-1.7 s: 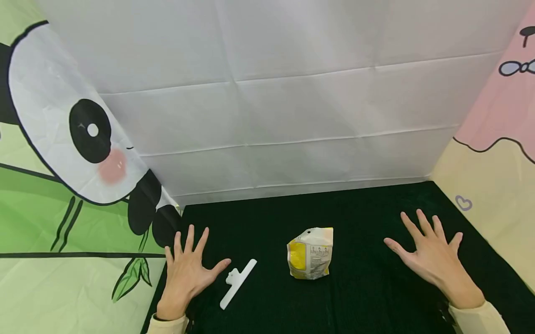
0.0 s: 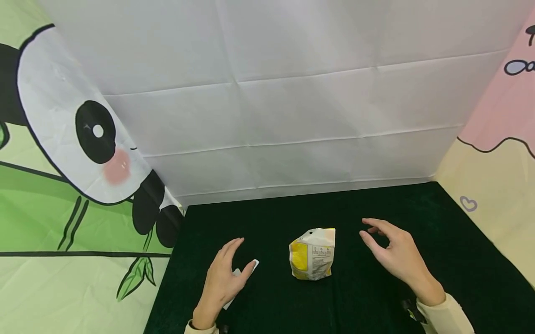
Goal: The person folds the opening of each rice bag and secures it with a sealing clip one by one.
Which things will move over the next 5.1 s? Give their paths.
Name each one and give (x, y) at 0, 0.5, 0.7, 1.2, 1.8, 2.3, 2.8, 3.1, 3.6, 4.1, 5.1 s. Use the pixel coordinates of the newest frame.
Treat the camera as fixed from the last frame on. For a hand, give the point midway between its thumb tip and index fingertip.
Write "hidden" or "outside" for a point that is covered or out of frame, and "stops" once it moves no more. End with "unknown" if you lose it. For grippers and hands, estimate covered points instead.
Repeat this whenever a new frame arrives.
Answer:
left hand: (242, 248) (256, 245) (262, 246) (276, 248) (286, 248) stops
right hand: (354, 226) (339, 227) (335, 230) (329, 233) (326, 237) (323, 243) (323, 239) (322, 225) (308, 231) stops

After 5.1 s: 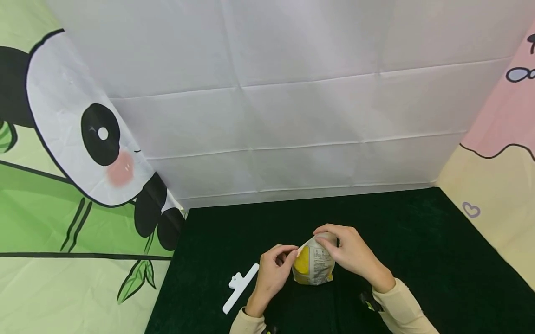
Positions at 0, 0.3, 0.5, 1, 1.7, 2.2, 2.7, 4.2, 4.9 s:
left hand: (290, 249) (292, 249) (292, 249) (292, 250) (294, 249) (298, 244) (300, 244) (293, 254) (293, 248)
right hand: (307, 237) (307, 237) (307, 236) (303, 240) (305, 238) (305, 237) (306, 237) (301, 246) (306, 236)

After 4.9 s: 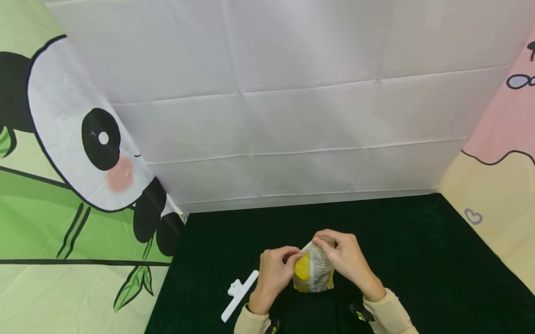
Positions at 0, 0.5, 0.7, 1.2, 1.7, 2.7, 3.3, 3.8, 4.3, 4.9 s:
white sealing clip: (239, 295) (239, 295) (239, 295) (239, 295) (239, 295) (242, 290) (247, 276) (256, 274) (260, 272) (269, 273)
left hand: (293, 252) (294, 253) (294, 254) (253, 268) (235, 279) (231, 280) (235, 272) (243, 271) (247, 270) (253, 273)

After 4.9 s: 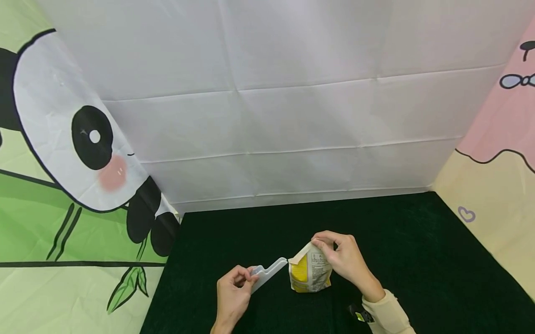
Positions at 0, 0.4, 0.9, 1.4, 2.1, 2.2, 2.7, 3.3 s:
white sealing clip: (264, 275) (268, 273) (270, 271) (277, 267) (280, 263) (280, 263) (290, 255) (290, 258)
left hand: (248, 275) (250, 276) (252, 274) (257, 272) (262, 271) (264, 270) (268, 259) (267, 256)
right hand: (305, 240) (305, 241) (305, 240) (304, 241) (304, 240) (304, 239) (310, 245) (312, 251)

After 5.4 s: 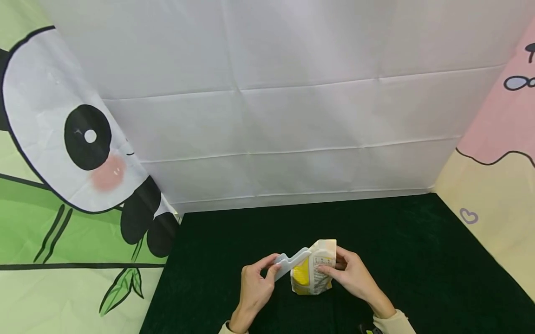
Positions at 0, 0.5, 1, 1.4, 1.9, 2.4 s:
white sealing clip: (290, 263) (298, 259) (298, 264) (301, 262) (300, 256) (303, 256)
left hand: (273, 259) (280, 255) (280, 259) (283, 257) (282, 250) (285, 251)

